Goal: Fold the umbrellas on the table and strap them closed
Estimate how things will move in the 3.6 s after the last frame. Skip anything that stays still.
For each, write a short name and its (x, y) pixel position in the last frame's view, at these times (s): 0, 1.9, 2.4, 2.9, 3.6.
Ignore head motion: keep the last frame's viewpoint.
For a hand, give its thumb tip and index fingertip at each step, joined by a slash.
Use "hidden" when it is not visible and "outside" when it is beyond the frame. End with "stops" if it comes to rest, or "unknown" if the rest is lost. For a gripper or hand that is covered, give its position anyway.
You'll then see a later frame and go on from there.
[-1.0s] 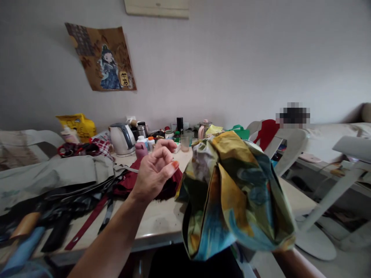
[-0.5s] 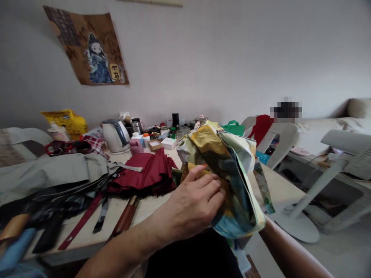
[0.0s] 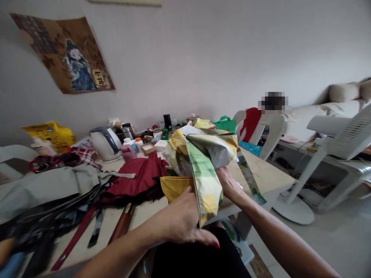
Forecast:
yellow and green patterned folding umbrella: (199, 166) (192, 155) (174, 156) (176, 160) (181, 164)
left hand: (221, 240)/(225, 208) (213, 198)/(208, 188) unknown

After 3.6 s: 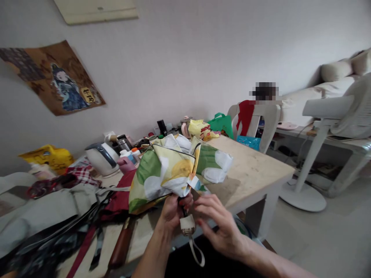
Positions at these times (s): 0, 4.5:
yellow and green patterned folding umbrella: (174, 171) (140, 215)
right hand: (203, 220)/(195, 214) (222, 215)/(212, 170)

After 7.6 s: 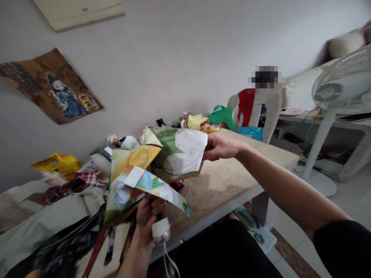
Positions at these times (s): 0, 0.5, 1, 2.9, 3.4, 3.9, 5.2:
yellow and green patterned folding umbrella: (148, 166) (145, 155) (149, 146) (113, 187) (168, 175) (192, 170) (197, 192)
left hand: (152, 190)/(149, 199) (149, 178)/(148, 188) (159, 171)/(156, 179) unknown
right hand: (202, 153)/(201, 144) (195, 154)/(194, 146) (203, 158)/(197, 151) (195, 180)/(194, 182) (199, 164)/(201, 164) (235, 116)/(238, 114) (188, 116)/(185, 112)

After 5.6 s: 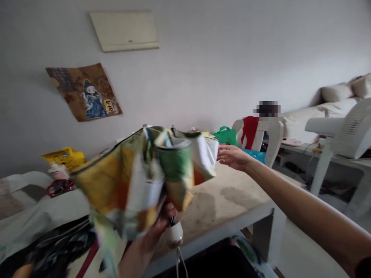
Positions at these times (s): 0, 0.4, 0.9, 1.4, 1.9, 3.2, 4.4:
yellow and green patterned folding umbrella: (154, 174) (154, 169) (161, 166) (157, 178) (149, 181) (166, 183) (193, 202)
left hand: (170, 190)/(173, 197) (170, 189)/(166, 197) (174, 192)/(168, 197) (180, 183)/(176, 195) (174, 185)/(165, 199) (185, 209)/(181, 217) (228, 239)/(219, 247)
right hand: (216, 153)/(214, 151) (209, 171)/(203, 166) (205, 174)/(212, 155) (210, 181)/(208, 174) (214, 190)/(215, 170) (242, 176)/(242, 158) unknown

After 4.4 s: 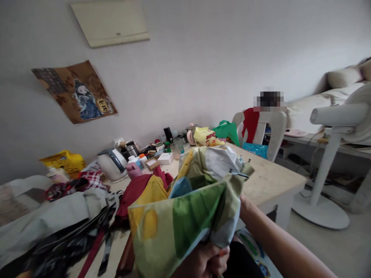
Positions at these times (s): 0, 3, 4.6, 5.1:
yellow and green patterned folding umbrella: (188, 205) (209, 183) (210, 185) (214, 187)
left hand: (225, 247)/(217, 253) (199, 201)/(201, 196) (196, 211)/(196, 212) (192, 209)/(195, 212)

